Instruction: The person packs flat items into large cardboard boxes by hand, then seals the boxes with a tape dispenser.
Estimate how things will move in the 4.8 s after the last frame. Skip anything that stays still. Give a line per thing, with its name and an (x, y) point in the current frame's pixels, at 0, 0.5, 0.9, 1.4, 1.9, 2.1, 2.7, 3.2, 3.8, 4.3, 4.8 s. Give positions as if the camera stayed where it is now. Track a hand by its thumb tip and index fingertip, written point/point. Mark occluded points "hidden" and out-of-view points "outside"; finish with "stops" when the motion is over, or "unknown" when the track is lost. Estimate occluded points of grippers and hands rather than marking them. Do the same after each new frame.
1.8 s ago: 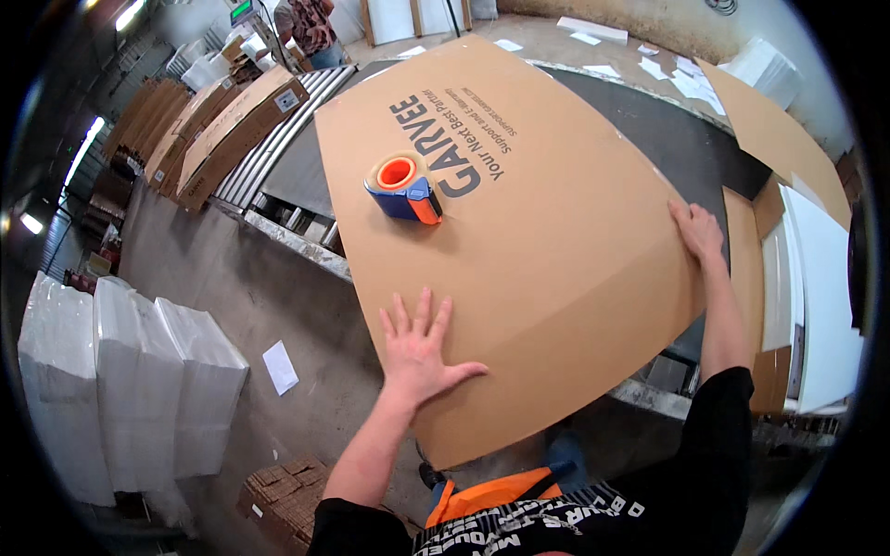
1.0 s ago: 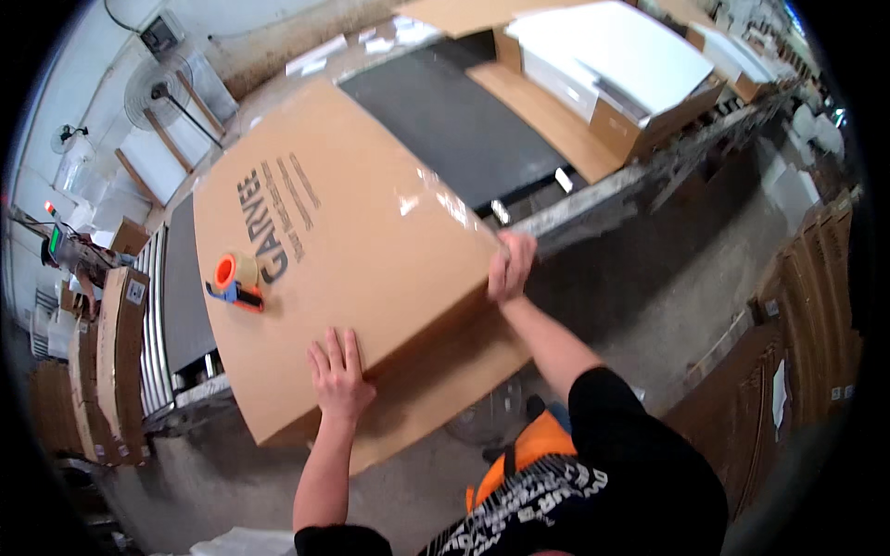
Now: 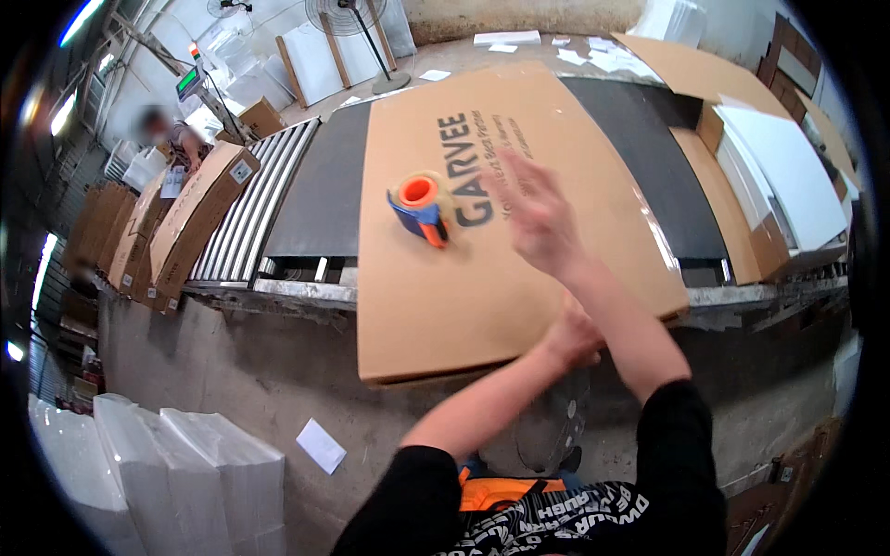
large Garvee cardboard box: (501, 222) (487, 217) (505, 212) (501, 212) (496, 224) (496, 225) (497, 227) (466, 224) (489, 238) (543, 224) (550, 221)
blue and orange tape dispenser: (421, 206) (559, 205) (690, 264) (665, 351) (646, 376) (635, 388) (593, 419) (429, 306) (457, 433) (680, 301) (530, 373)
left hand: (599, 340)/(615, 312) (604, 364)/(618, 310) (553, 344)/(577, 295) (546, 340)/(575, 295) (545, 340)/(571, 294) (551, 339)/(574, 294) (546, 336)/(569, 288) (404, 367)/(396, 320) (461, 399)/(476, 344) (592, 343)/(604, 267) (626, 361)/(648, 355)
right hand: (523, 215)/(494, 189) (571, 190)/(565, 182) (705, 268)/(693, 247) (662, 342)/(666, 323) (637, 398)/(652, 369) (631, 401)/(642, 384) (589, 430)/(598, 409) (420, 313)/(432, 294) (451, 443)/(458, 429) (696, 305)/(681, 295) (552, 374)/(563, 346)

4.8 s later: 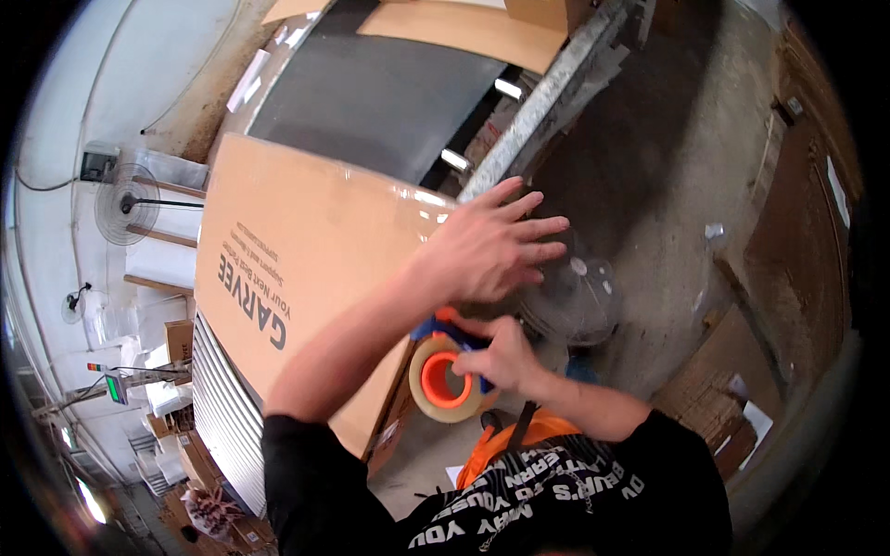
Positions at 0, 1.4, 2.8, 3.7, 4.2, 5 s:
large Garvee cardboard box: (313, 271) (318, 383) (336, 308) (318, 268) (328, 266) (291, 311)
blue and orange tape dispenser: (449, 371) (406, 499) (563, 311) (547, 281) (494, 321) (743, 335)
left hand: (517, 273)/(537, 239) (356, 460)/(369, 450) (464, 291)/(399, 217) (442, 315)/(401, 256) (444, 301)/(397, 250) (430, 294)/(426, 267)
right hand: (458, 363)/(455, 318) (415, 479)/(417, 450) (544, 310)/(520, 278) (544, 300)/(509, 304) (508, 334)/(484, 326) (735, 336)/(743, 307)

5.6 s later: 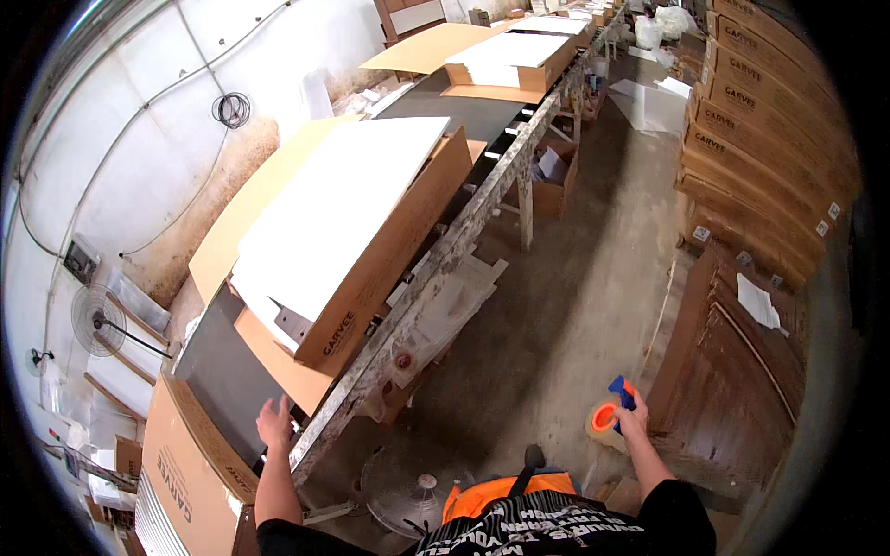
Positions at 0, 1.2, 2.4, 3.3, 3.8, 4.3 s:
blue and orange tape dispenser: (612, 414) (479, 148) (412, 141) stops
large white sheet: (341, 208) (339, 261) (343, 284) (346, 301) (350, 306) (356, 319)
left hand: (283, 399)/(266, 399) (319, 360)/(306, 381) (286, 393)/(272, 413) (275, 411)/(258, 424) (276, 409)/(256, 422) (298, 435)/(282, 433)
right hand: (613, 412)/(627, 391) (493, 148)/(494, 156) (435, 183)/(437, 161) (420, 191)/(422, 171) (429, 190)/(423, 174) (432, 217)/(424, 197)

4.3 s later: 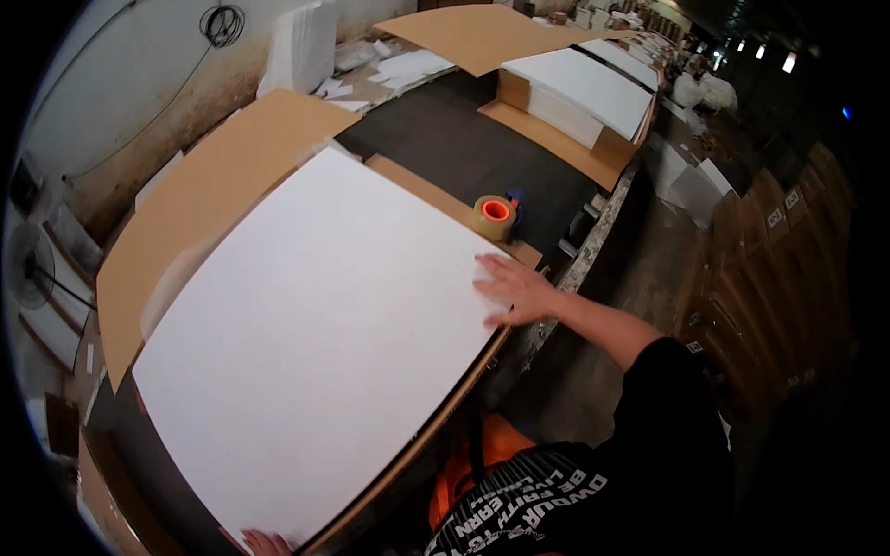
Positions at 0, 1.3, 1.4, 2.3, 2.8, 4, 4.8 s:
blue and orange tape dispenser: (498, 214) (498, 214) (498, 214) (498, 214) hidden (431, 243) (512, 310)
large Garvee cardboard box: (313, 341) (287, 336) (284, 342) (250, 411) (264, 412) (275, 363) (227, 428)
large white sheet: (313, 347) (331, 376) (331, 376) (331, 376) hidden hidden hidden
left hand: (279, 546)/(254, 535) (353, 429)/(315, 417) (345, 430)/(308, 419) (327, 515)/(308, 504) (345, 484)/(314, 430) (348, 470)/(321, 416) (357, 457)/(341, 403)
right hand: (487, 329)/(476, 283) (346, 164)/(348, 146) (343, 166)/(344, 147) (427, 412)/(403, 386) (395, 434)/(399, 415) (413, 257)/(411, 252) (512, 345)/(504, 298)

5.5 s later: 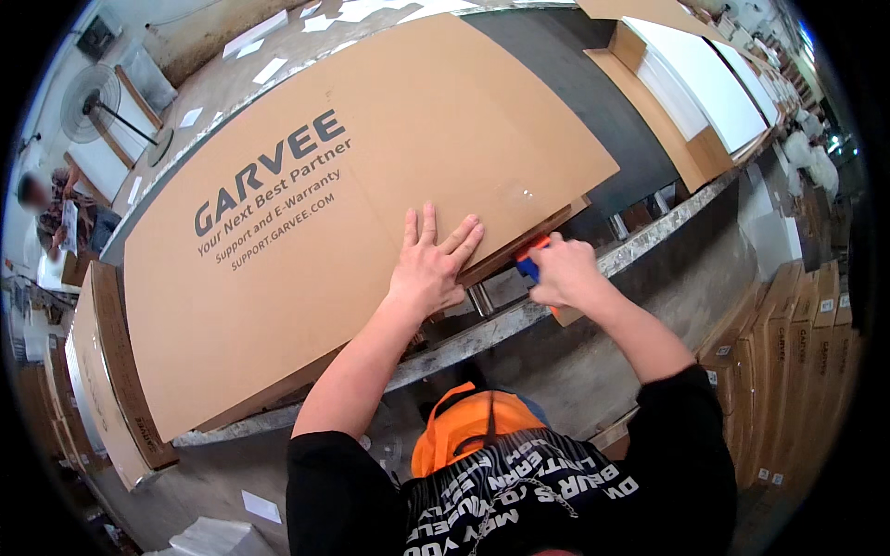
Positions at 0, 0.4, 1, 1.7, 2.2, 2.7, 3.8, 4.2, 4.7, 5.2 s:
blue and orange tape dispenser: (547, 275) (572, 314) (388, 277) (359, 383) (342, 406) (335, 406) (330, 329) (328, 340) (334, 356) (517, 251)
large Garvee cardboard box: (355, 215) (328, 247) (267, 283) (208, 335) (200, 342) (206, 336) (203, 324) (196, 340) (299, 267) (321, 257)
left hand: (457, 289)/(484, 230) (349, 346)/(330, 283) (328, 356)/(325, 309) (241, 402)/(211, 367) (236, 395)/(216, 374) (235, 432)/(238, 420) (195, 405)/(189, 405) (180, 434)/(180, 430) (193, 424)/(180, 415) (456, 296)/(414, 244)
right hand: (544, 289)/(544, 266) (565, 325)/(567, 283) (330, 306)/(349, 280) (292, 430)/(284, 398) (277, 446)/(283, 422) (315, 468)/(276, 452) (286, 416)/(253, 398) (271, 425)/(243, 405) (290, 439)/(283, 433) (542, 292)/(524, 277)

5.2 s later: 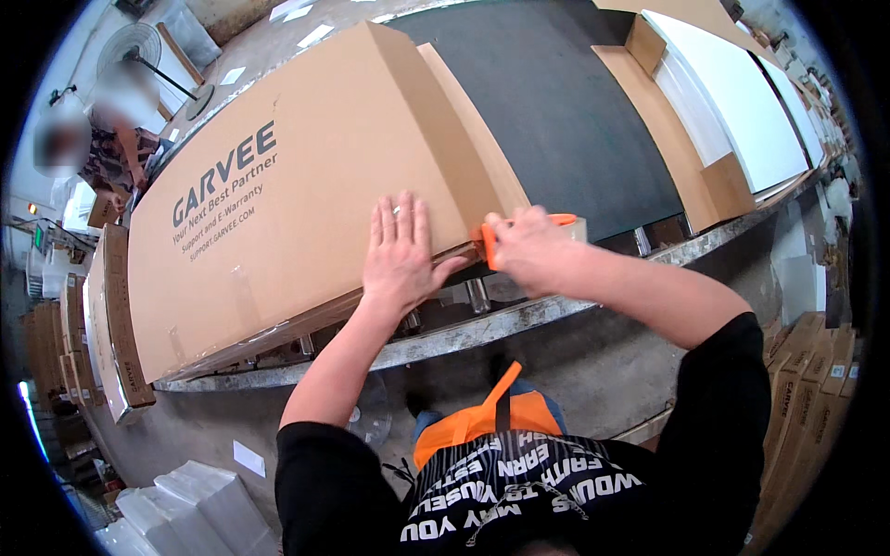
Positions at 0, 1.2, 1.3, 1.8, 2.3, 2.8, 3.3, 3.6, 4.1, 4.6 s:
blue and orange tape dispenser: (533, 236) (347, 201) (347, 201) (347, 201) (347, 201) (347, 201) (347, 201) (347, 201) (315, 289) (549, 239)
large Garvee cardboard box: (313, 208) (297, 189) (284, 199) (298, 214) (324, 263) (294, 326) (310, 318) (288, 312) (271, 298) (264, 297)
left hand: (445, 266)/(407, 207) (366, 235)/(318, 217) (369, 234)/(321, 215) (347, 245)/(312, 223) (321, 369)/(271, 351) (347, 433)/(298, 404) (328, 434)/(284, 418) (377, 442)/(341, 402) (403, 388)/(390, 359) (411, 387)/(395, 348)
right hand: (533, 275)/(517, 256) (354, 74)/(368, 60) (353, 61)/(367, 36) (358, 33)/(376, 31) (478, 106)/(495, 112) (516, 317)/(523, 290) (533, 363)/(507, 362) (496, 339)/(472, 334) (260, 355)/(301, 322) (450, 428)/(445, 351)

